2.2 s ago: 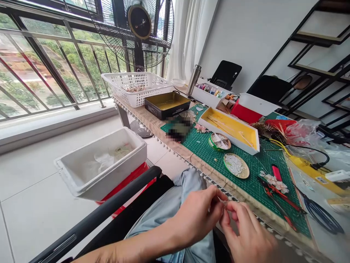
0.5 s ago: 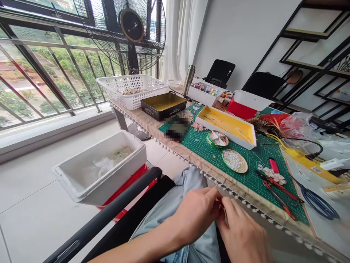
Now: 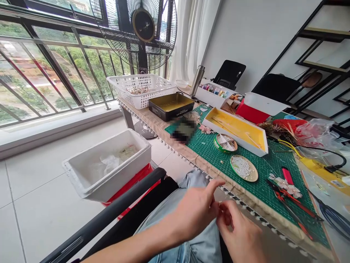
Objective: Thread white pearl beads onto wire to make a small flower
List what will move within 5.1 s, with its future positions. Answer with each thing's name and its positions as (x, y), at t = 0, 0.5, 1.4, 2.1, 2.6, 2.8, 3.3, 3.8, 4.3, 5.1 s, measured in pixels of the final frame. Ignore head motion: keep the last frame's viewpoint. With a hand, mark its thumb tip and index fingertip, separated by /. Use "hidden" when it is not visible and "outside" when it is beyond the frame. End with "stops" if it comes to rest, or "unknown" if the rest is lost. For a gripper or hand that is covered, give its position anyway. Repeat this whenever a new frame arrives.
small white flower on thin wire: (224, 201) (219, 195) (215, 190) (211, 187) (208, 184) (207, 179) (202, 173) (204, 171) (209, 174) (208, 174)
left hand: (211, 205)/(223, 183) (214, 194)/(219, 173) (213, 191)/(216, 176) (209, 191)/(209, 171) (203, 187)/(209, 167) (204, 186)/(208, 165) (202, 171)/(200, 163) (203, 171)/(202, 171) (209, 173)/(209, 177) (214, 172)/(207, 176)
right hand: (219, 210)/(218, 211) (223, 198)/(222, 202) (217, 182)/(216, 190) (216, 184)/(217, 183) (210, 187)/(210, 189) (208, 182)/(209, 189) (221, 160)/(222, 162) (215, 167)/(215, 171) (211, 175)/(211, 179) (212, 175)/(211, 172)

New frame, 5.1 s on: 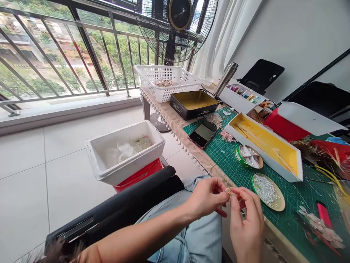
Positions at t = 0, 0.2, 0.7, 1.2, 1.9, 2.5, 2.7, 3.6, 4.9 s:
small white flower on thin wire: (228, 192) (229, 195) (231, 199) (234, 201) (236, 205) (234, 205) (234, 205) (235, 211) (248, 238)
tiny gold flower center: (229, 193) (229, 195) (232, 198) (235, 204) (236, 208) hidden hidden hidden (246, 238)
left hand: (237, 194)/(226, 194) (243, 198)/(229, 198) (238, 204)/(232, 204) (249, 210)/(233, 204) (242, 214)/(234, 209) (232, 212)/(230, 208) (231, 212)/(230, 207) (241, 218)/(232, 213) (252, 245)/(242, 238)
right hand: (233, 195)/(231, 190) (233, 196)/(229, 192) (236, 197)/(233, 195) (239, 206)/(235, 200) (241, 212)/(237, 206) (239, 213)/(236, 208) (235, 214)/(233, 208) (241, 223)/(234, 212) (252, 232)/(245, 243)

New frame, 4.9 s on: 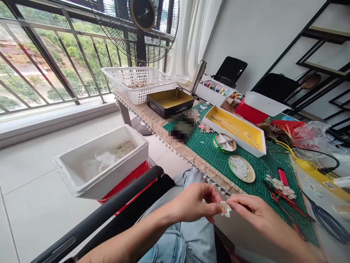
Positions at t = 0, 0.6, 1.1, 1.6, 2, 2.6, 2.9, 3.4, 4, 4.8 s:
small white flower on thin wire: (225, 209) (226, 207) (228, 208) (225, 208) (232, 224) (232, 220) (231, 218) (232, 215) (232, 211) (216, 164)
tiny gold flower center: (224, 210) (224, 207) (227, 208) (223, 208) (231, 224) (230, 220) (231, 218) (231, 215) (231, 212) hidden
left hand: (227, 213)/(220, 210) (233, 212)/(222, 206) (233, 212)/(223, 205) (229, 213)/(229, 208) (243, 230)/(233, 224) (241, 225)/(235, 221) (231, 222)/(236, 219) (227, 221)/(239, 209) (230, 212)/(234, 197) (217, 163)/(218, 157)
right hand: (228, 203)/(225, 214) (224, 200)/(227, 214) (221, 201)/(222, 213) (233, 206)/(224, 192) (231, 215)/(224, 222) (243, 223)/(240, 204) (235, 225)/(231, 223) (234, 223)/(232, 223) (243, 214)/(238, 206) (222, 162)/(217, 163)

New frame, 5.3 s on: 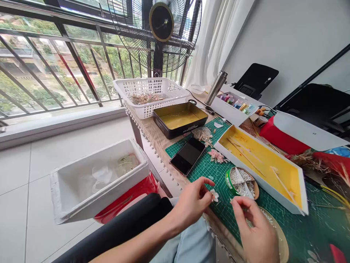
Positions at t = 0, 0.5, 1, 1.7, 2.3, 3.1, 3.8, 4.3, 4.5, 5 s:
small white flower on thin wire: (214, 196) (217, 219) (222, 259) outside outside outside outside outside outside outside
left hand: (212, 194)/(216, 188) (216, 211)/(222, 217) outside/(224, 236) outside/(235, 255) outside outside outside outside outside outside
right hand: (234, 203)/(232, 202) (247, 224)/(238, 216) (230, 262)/outside outside outside outside outside outside outside outside

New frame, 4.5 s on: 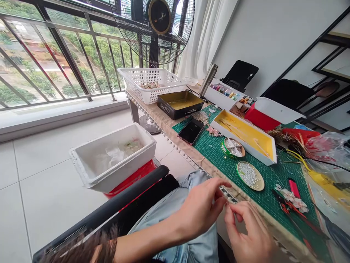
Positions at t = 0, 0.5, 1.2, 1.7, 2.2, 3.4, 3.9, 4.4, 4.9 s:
small white flower on thin wire: (226, 200) (226, 198) (225, 194) (224, 201) (228, 200) (228, 177) (232, 183) (217, 172) (212, 172)
left hand: (221, 201)/(233, 188) (220, 198)/(232, 193) (219, 195)/(224, 184) (221, 199)/(224, 188) (222, 204)/(230, 196) (229, 176)/(224, 172) (235, 183)/(229, 183) (220, 167)/(214, 172) (217, 171)/(210, 175)
right hand: (229, 207)/(228, 214) (224, 203)/(226, 211) (229, 196)/(229, 199) (224, 205)/(223, 210) (227, 206)/(227, 213) unknown

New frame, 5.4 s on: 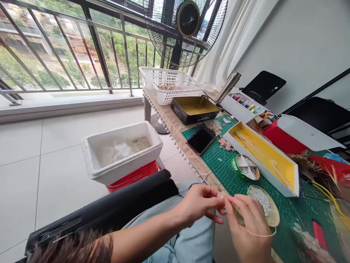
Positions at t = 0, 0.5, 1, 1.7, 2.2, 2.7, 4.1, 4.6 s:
small white flower on thin wire: (221, 196) (227, 207) (232, 215) (228, 218) (230, 213) (232, 222) (222, 223) (223, 228)
left hand: (233, 200)/(225, 204) (238, 210)/(230, 216) (239, 217)/(228, 218) (238, 221)/(230, 223) (235, 212)/(226, 211) (241, 227)/(229, 228) (225, 216)/(222, 219) (223, 226)/(224, 225)
right hand: (225, 200)/(224, 198) (231, 216)/(228, 207) (235, 222)/(233, 211) (236, 218)/(227, 217) (232, 232)/(224, 220) (248, 240)/(234, 242) (236, 236)/(223, 241) (236, 245)/(224, 252)

